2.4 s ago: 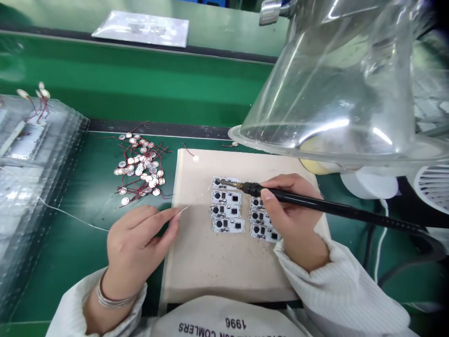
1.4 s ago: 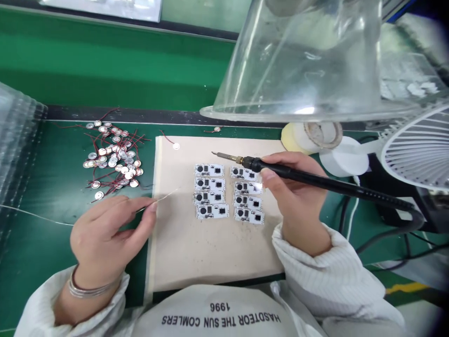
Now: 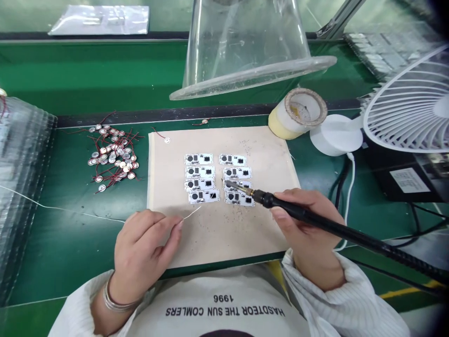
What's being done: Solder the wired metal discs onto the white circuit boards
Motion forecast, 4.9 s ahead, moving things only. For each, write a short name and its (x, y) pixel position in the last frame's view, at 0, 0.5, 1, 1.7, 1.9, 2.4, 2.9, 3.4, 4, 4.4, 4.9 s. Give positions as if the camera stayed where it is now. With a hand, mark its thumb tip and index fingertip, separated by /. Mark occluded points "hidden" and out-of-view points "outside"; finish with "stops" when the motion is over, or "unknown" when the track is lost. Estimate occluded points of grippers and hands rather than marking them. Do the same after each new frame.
black soldering iron: (316, 220) (311, 236) (308, 238) (298, 247) (298, 248) (298, 249) (299, 250) (297, 249) (298, 251) (298, 252) (350, 241)
silver solder wire: (91, 215) (99, 213) (102, 212) (102, 212) (101, 213) (102, 213) (104, 213) (107, 211) (107, 212) (110, 211) (120, 204)
left hand: (177, 223)/(180, 222) (180, 221)/(183, 222) (181, 219)/(184, 220) (182, 219)/(184, 219) (182, 219)/(184, 220) (183, 221)/(185, 221) (183, 220)/(186, 221) (185, 219)/(188, 221) (187, 221)/(189, 222) (188, 222)/(190, 223) (187, 218)/(188, 220)
right hand: (268, 208)/(278, 199) (255, 214)/(262, 207) (255, 215)/(260, 210) (253, 218)/(256, 218) (256, 220)/(259, 223) (256, 221)/(259, 225) (258, 222)/(261, 225) (257, 223)/(259, 226) (257, 227)/(260, 229) (258, 228)/(260, 232) (298, 213)/(306, 214)

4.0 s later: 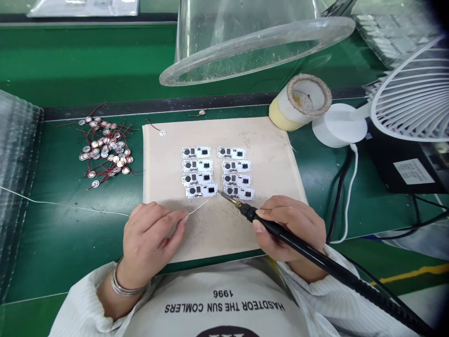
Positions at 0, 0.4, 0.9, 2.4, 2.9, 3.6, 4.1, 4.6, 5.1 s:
black soldering iron: (300, 245) (300, 247) (355, 234) (388, 223) (379, 253) (360, 258) (357, 249) (348, 248) (259, 196)
silver solder wire: (90, 210) (91, 209) (93, 204) (40, 242) (33, 239) stops
left hand: (184, 216)/(186, 218) (185, 217)/(187, 218) (184, 214)/(185, 215) (112, 263)/(112, 268) (105, 210)/(115, 209) (104, 160)/(110, 156) (95, 166)/(102, 166) (144, 176)/(148, 179) (171, 168)/(168, 166)
right hand: (257, 221)/(260, 224) (257, 222)/(260, 226) (299, 206)/(308, 207) (318, 191)/(335, 189) (303, 215)/(324, 218) (291, 221)/(309, 228) (293, 217)/(311, 220) (287, 214)/(301, 218) (225, 177)/(220, 168)

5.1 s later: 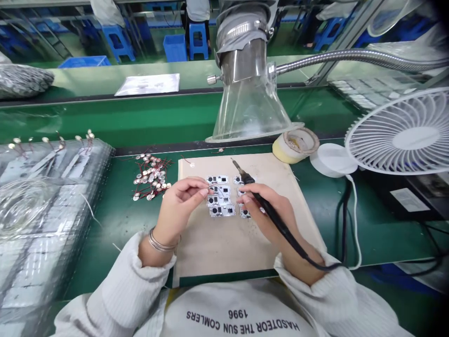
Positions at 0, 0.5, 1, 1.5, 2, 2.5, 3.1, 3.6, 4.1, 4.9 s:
black soldering iron: (270, 212) (254, 201) (255, 202) (268, 197) (263, 202) (259, 204) (255, 207) (252, 205) (255, 205) (256, 207)
metal disc with red and black leads: (209, 189) (216, 194) (219, 197) (217, 207) (219, 207) (215, 204) (221, 204) (219, 205) (219, 203) (215, 202)
left hand: (209, 189)/(206, 188) (217, 193)/(213, 193) (219, 196)/(219, 200) (217, 194)/(215, 200) (213, 195)/(211, 199) (214, 199)/(213, 202) (222, 207)/(226, 210) (220, 206)/(222, 211) (219, 204)/(220, 209) (212, 200)/(212, 205)
right hand: (244, 198)/(240, 191) (223, 198)/(234, 188) (224, 199)/(235, 188) (236, 189)/(252, 178) (232, 191)/(241, 184) (228, 194)/(233, 190) (229, 195)/(230, 191) (223, 200)/(227, 193) (226, 201)/(232, 193) (232, 197)/(233, 189)

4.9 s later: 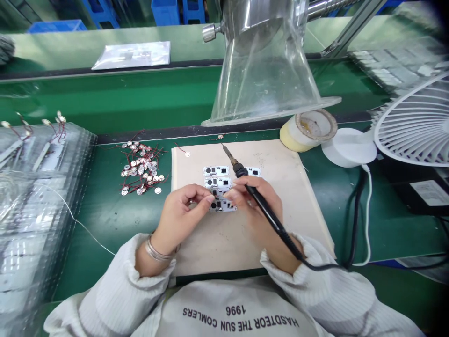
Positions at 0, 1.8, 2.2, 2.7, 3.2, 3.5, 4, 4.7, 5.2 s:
black soldering iron: (263, 206) (307, 218) (301, 220) (306, 229) (263, 235) (263, 230) (267, 227) (291, 214) (286, 226)
silver solder wire: (95, 239) (95, 239) (95, 239) (103, 255) (111, 230) (111, 233) (116, 245) (108, 247) (111, 247)
metal disc with red and black leads: (213, 198) (168, 201) (151, 200) stops
left hand: (210, 196)/(210, 201) (179, 198)/(179, 202) (152, 274)/(160, 271) (165, 250)/(167, 253) (172, 226)/(177, 223) (172, 231)/(178, 231) (186, 237)/(188, 240) (171, 247)/(168, 256) (171, 247)/(170, 255)
right hand: (234, 193)/(236, 185) (274, 204)/(277, 201) (270, 204)/(273, 203) (266, 210)/(268, 207) (231, 230)/(226, 215) (231, 216)/(228, 214) (239, 215)/(233, 212) (252, 206)/(254, 198) (241, 218)/(242, 215)

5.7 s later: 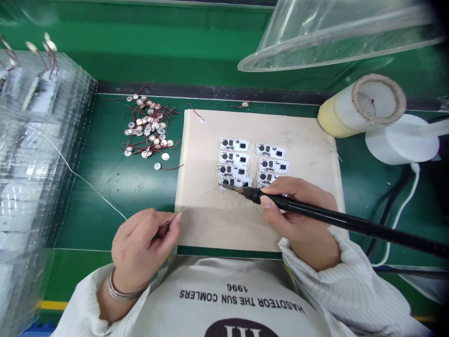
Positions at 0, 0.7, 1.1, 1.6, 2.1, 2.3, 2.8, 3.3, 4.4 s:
black soldering iron: (323, 215) (318, 222) (323, 217) (318, 217) (315, 220) (316, 217) (317, 215) (338, 211) (302, 211)
silver solder wire: (111, 204) (116, 203) (116, 202) (116, 201) (118, 200) (117, 200) (119, 200) (114, 198) (103, 208)
metal disc with red and black leads: (157, 166) (157, 166) (157, 166) (157, 166) (157, 166) (157, 166) (157, 166) (157, 166) (226, 182)
left hand: (176, 216)/(174, 223) (180, 214)/(177, 222) (179, 213)/(178, 221) (180, 211)/(177, 219) (181, 213)/(178, 219) (179, 212)/(177, 219) (181, 211)/(178, 219) (171, 221)/(168, 229) (213, 191)/(212, 193)
right hand: (261, 198)/(265, 194) (261, 202)/(261, 202) (264, 198)/(268, 196) (260, 198)/(264, 196) (260, 199)/(262, 198) (260, 197)/(265, 196) (261, 196)/(266, 196) (281, 197)/(288, 191) (250, 194)/(253, 188)

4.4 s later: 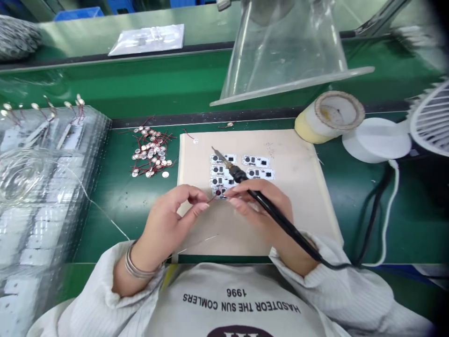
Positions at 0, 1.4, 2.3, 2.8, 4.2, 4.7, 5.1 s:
black soldering iron: (274, 212) (276, 214) (277, 208) (276, 212) (291, 210) (280, 214) (284, 214)
metal disc with red and black leads: (218, 193) (210, 208) (203, 212) (203, 213) (202, 197) stops
left hand: (203, 201)/(203, 202) (219, 204)/(223, 207) (220, 206)/(223, 210) (224, 208)/(225, 209) (207, 194)/(209, 201) stops
right hand: (232, 201)/(233, 195) (234, 200)/(242, 200) (226, 207)/(240, 193) (231, 203)/(240, 199) (257, 203)/(260, 195) (255, 206)/(254, 201) (258, 208)/(259, 200)

